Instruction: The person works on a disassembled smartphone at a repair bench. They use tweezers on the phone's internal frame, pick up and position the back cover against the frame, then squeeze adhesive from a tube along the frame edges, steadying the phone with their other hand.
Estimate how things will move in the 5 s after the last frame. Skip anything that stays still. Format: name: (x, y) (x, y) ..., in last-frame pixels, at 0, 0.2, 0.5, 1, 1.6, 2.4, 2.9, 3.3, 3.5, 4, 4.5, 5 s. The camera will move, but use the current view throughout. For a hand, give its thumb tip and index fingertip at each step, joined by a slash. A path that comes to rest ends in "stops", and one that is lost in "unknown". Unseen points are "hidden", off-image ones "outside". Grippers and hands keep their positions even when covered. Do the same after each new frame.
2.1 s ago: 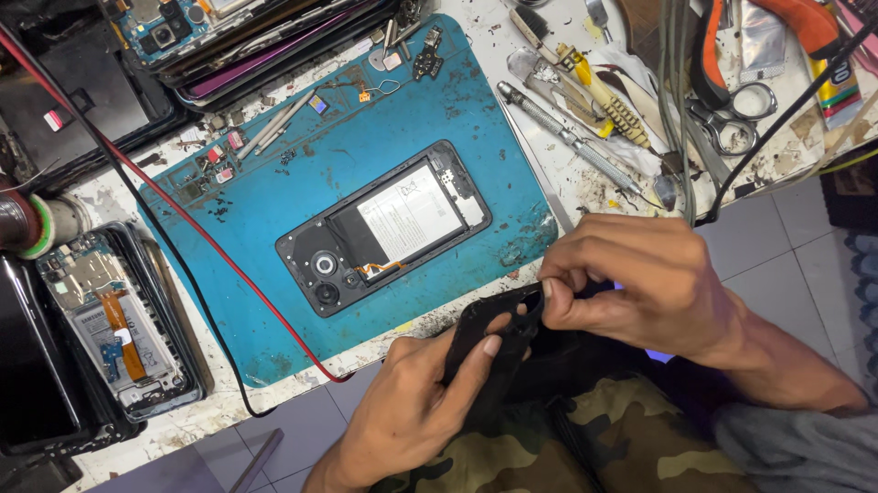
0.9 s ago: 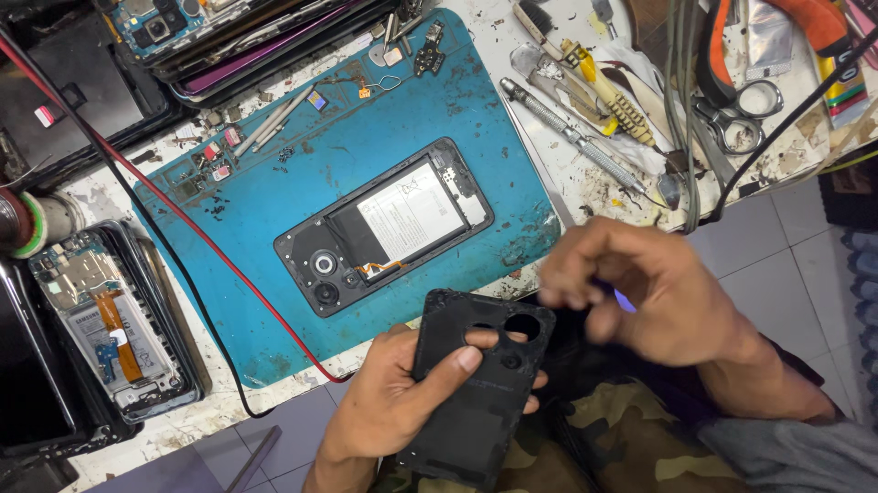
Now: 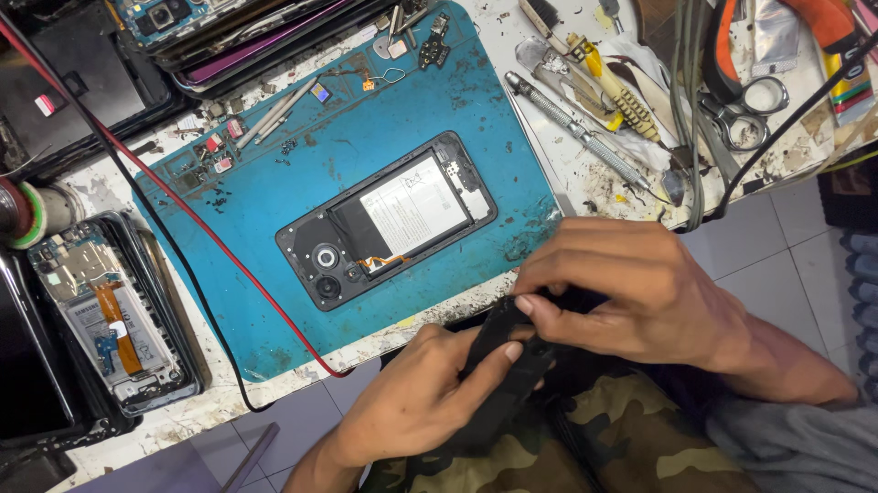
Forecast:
dark phone back cover: (497, 381) (489, 388) (487, 416) (494, 422) (500, 411) (422, 281) (435, 282) (443, 292) (470, 306) (511, 327) (525, 343) (529, 360)
left hand: (508, 360)/(526, 350) (516, 358)/(528, 341) (528, 384)/(548, 403) (531, 400)/(543, 414) (512, 401)/(556, 361) (453, 310)/(469, 301) (468, 309)/(484, 303) (480, 325)/(488, 314) (498, 343)/(506, 323) (529, 368)/(541, 322) (534, 374)/(544, 361) (539, 393)/(552, 397)
right hand: (525, 307)/(527, 287) (546, 310)/(531, 290) (549, 344)/(569, 320) (609, 357)/(577, 287) (565, 319)/(568, 317) (586, 287)/(581, 265) (576, 288)/(568, 286) (557, 296)/(569, 305) (557, 306)/(567, 298) (562, 291)/(562, 274) (561, 270)/(576, 270) (627, 231)/(631, 200)

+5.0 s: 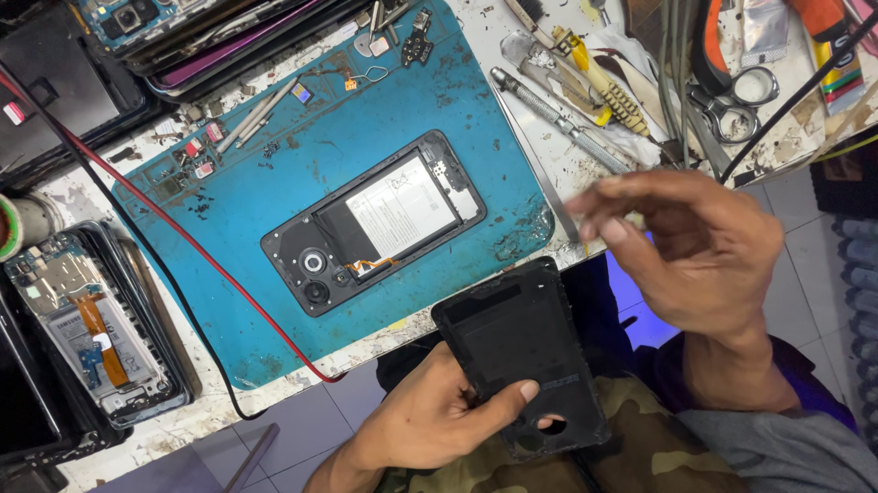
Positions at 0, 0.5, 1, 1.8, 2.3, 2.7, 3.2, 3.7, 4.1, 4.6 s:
dark phone back cover: (521, 359) (520, 345) (520, 343) (517, 373) (529, 371) (525, 366) (521, 399) (523, 418) (485, 336) (469, 327)
left hand: (532, 392)/(545, 396) (529, 383)/(529, 396) (529, 377)/(486, 400) (513, 402)/(519, 409) (520, 409)/(479, 416) (512, 344)/(485, 366) (513, 366)/(487, 380) (525, 370)/(490, 381) (378, 362)/(423, 308) (432, 351)/(413, 353)
right hand: (617, 226)/(619, 195) (555, 253)/(580, 210) (560, 265)/(596, 218) (618, 231)/(680, 246) (559, 305)/(541, 222) (539, 295)/(530, 247) (531, 327)/(526, 247) (516, 336)/(495, 270) (584, 225)/(625, 153) (582, 255)/(581, 184)

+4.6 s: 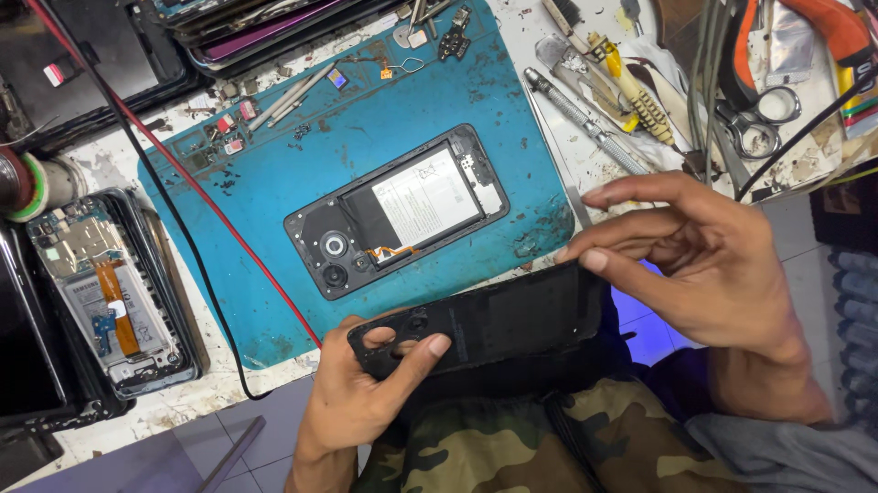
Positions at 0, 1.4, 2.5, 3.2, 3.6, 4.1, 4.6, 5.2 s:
dark phone back cover: (480, 322) (502, 424) (502, 418) (567, 435) (508, 376) (412, 201) stops
left hand: (440, 344)/(420, 345) (413, 440)/(404, 437) (429, 443)/(450, 434) (419, 457)/(461, 460) (415, 411)/(444, 406) (356, 311)/(312, 255) (351, 296)/(318, 257) (395, 270)/(341, 204)
right hand: (597, 259)/(601, 189) (632, 244)/(620, 251) (615, 457)/(534, 323) (600, 257)/(620, 300) (591, 394)/(565, 319) (517, 233)/(456, 180) (524, 233)/(463, 177) (497, 224)/(445, 146)

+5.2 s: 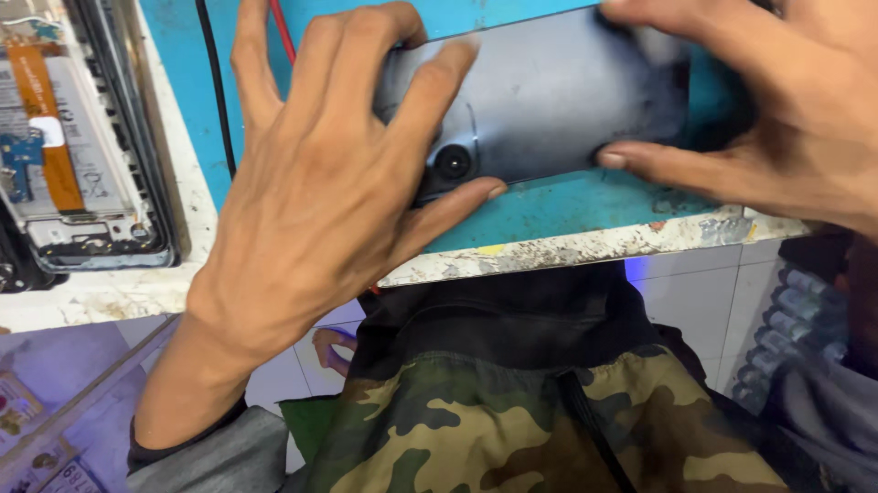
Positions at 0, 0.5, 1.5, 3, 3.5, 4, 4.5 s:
dark phone back cover: (535, 103) (536, 101) (556, 100) (550, 99) (556, 111) (594, 97) (605, 154)
left hand: (483, 189)/(449, 68) (431, 212)/(400, 54) (480, 193)/(466, 23) (460, 198)/(456, 26) (476, 204)/(462, 15) (479, 218)/outside (508, 299)/(515, 128)
right hand: (617, 163)/(613, 27) (678, 164)/(669, 13) (677, 167)/(653, 13) (667, 165)/(636, 6) (652, 189)/(623, 0) (695, 194)/outside (808, 63)/(774, 19)

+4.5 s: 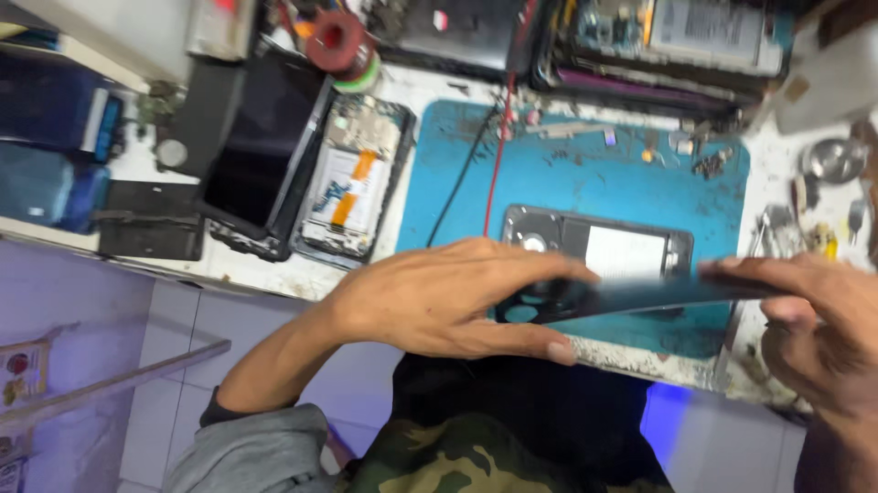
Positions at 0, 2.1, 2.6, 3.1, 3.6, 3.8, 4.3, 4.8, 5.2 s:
dark phone back cover: (624, 294) hidden hidden hidden (263, 153) stops
yellow T-7000 adhesive tube: hidden outside outside outside (730, 437) (705, 404) (709, 412) (739, 397) (598, 229)
small white tube cap with pin: hidden hidden hidden hidden hidden hidden hidden (552, 370) (485, 338)
right hand: (751, 288)/(738, 262) outside outside outside (741, 487)/(767, 412) outside/(746, 377) (757, 445)/(704, 400) (784, 409)/(706, 382) (592, 232)/(567, 244)

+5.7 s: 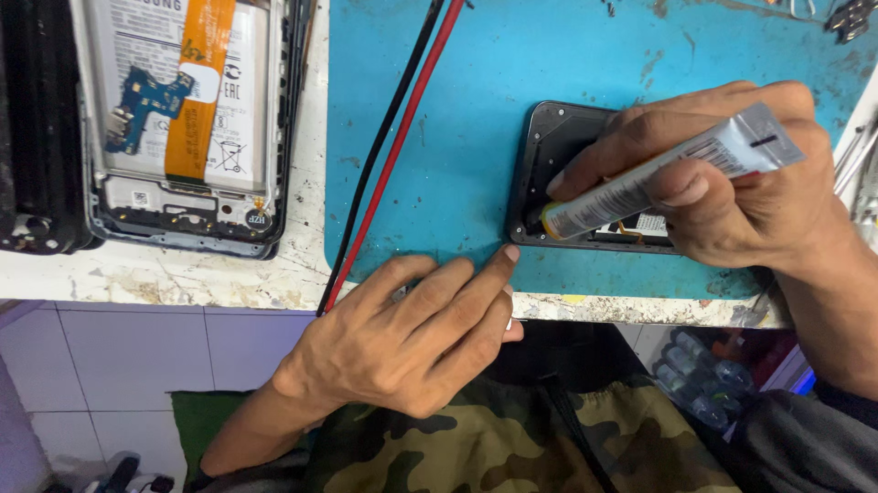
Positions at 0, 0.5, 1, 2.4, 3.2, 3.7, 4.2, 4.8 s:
yellow T-7000 adhesive tube: (668, 175) (654, 177) (657, 169) (669, 143) (676, 128) (681, 116) (691, 107) (701, 89)
right hand: (662, 177)/(595, 182) (641, 184)/(595, 191) (642, 166)/(591, 181) (664, 121)/(594, 153) (675, 104)/(601, 137) (684, 101)/(604, 123) (704, 82)/(610, 111) (728, 54)/(622, 91)

